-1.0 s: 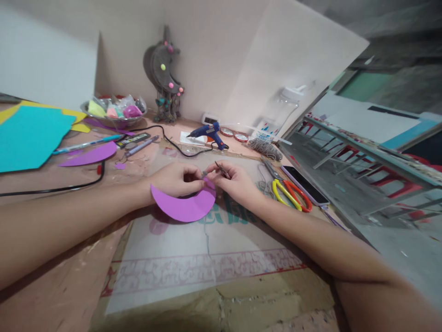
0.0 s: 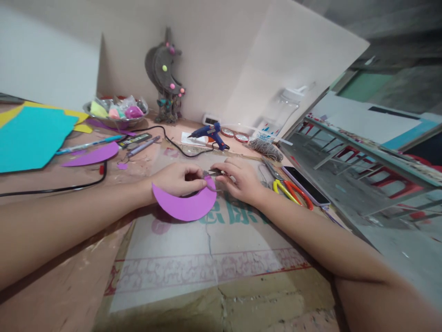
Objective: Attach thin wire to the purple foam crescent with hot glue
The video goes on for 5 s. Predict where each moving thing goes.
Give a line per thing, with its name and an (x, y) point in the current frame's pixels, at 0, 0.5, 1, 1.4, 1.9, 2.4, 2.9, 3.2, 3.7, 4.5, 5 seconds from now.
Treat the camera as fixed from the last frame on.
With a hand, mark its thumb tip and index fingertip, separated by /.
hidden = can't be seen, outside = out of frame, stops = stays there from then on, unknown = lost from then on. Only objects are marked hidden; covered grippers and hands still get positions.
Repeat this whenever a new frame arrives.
small metal thread snips: (218, 172) (216, 174) (219, 170) (215, 172) (216, 172) (219, 170) (216, 172) (214, 173) (218, 170) (210, 166) (210, 166)
right hand: (217, 178)/(212, 170) (215, 178)/(211, 172) (217, 173)/(213, 167) (216, 176)/(210, 170) (215, 177)/(209, 171) (216, 173)/(210, 170) (214, 177)/(209, 171) (215, 177)/(209, 171) (216, 175)/(210, 169) (211, 181)/(213, 183) (213, 175)/(216, 185)

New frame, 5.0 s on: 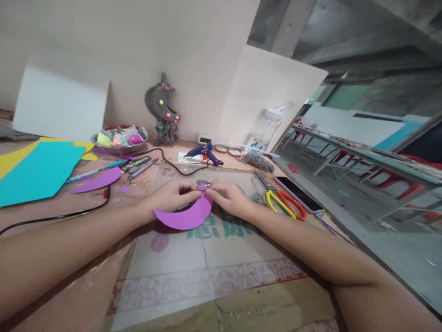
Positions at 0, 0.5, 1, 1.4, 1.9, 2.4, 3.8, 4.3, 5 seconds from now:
purple foam crescent: (186, 219) (184, 222) (184, 225) (184, 226) (186, 225) (188, 224) (186, 231) stops
small metal thread snips: (204, 183) (204, 183) (204, 183) (204, 183) (204, 183) (204, 183) (212, 178) (206, 189) (205, 191)
left hand: (202, 194)/(195, 203) (200, 186)/(202, 185) (201, 187)/(197, 191) (200, 187)/(195, 193) (203, 188)/(196, 196) (201, 191)/(197, 195) (201, 200)/(192, 208) stops
right hand: (206, 191)/(211, 200) (205, 194)/(209, 202) (203, 197)/(209, 205) (203, 197)/(208, 205) (204, 194)/(210, 203) (205, 194)/(211, 203) (220, 176)/(213, 173) (209, 191)/(203, 183) (207, 194)/(204, 185)

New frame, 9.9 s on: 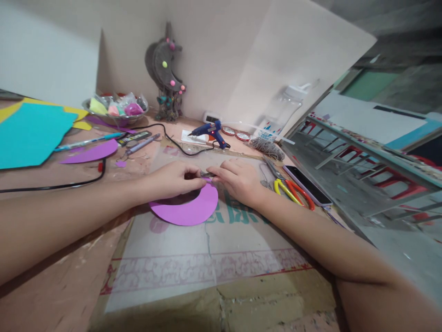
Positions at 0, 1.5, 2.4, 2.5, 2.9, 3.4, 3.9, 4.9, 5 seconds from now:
small metal thread snips: (209, 175) (224, 175) (221, 177) (221, 177) (221, 178) (221, 178) (221, 176) (213, 173) (213, 173)
left hand: (209, 182)/(195, 189) (197, 160)/(196, 166) (206, 173)/(204, 179) (206, 174)/(203, 180) (205, 173)/(203, 180) (205, 170)/(200, 180) (208, 178)/(200, 183) (209, 180)/(197, 186) (210, 181)/(197, 186)
right hand: (214, 179)/(209, 170) (209, 174)/(211, 183) (210, 180)/(211, 187) (210, 180)/(210, 187) (209, 179)/(210, 186) (208, 179)/(208, 185) (211, 178)/(210, 183) (217, 174)/(215, 170) (217, 174)/(214, 170)

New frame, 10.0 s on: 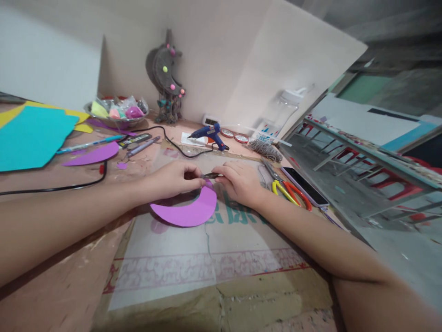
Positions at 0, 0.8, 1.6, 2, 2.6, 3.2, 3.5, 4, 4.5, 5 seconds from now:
small metal thread snips: (213, 175) (211, 177) (225, 174) (224, 178) (222, 179) stops
left hand: (208, 183)/(198, 188) (207, 183)/(198, 188) (208, 182)/(199, 188) (208, 179)/(205, 182) (205, 174)/(201, 182) (205, 175)/(200, 183) (203, 174)/(198, 184) (204, 178)/(200, 185) (206, 180)/(206, 183) (206, 180)/(204, 181)
right hand: (216, 177)/(213, 174) (214, 179)/(212, 174) (211, 179)/(214, 176) (210, 178)/(212, 185) (208, 181)/(211, 188) (208, 183)/(211, 188) stops

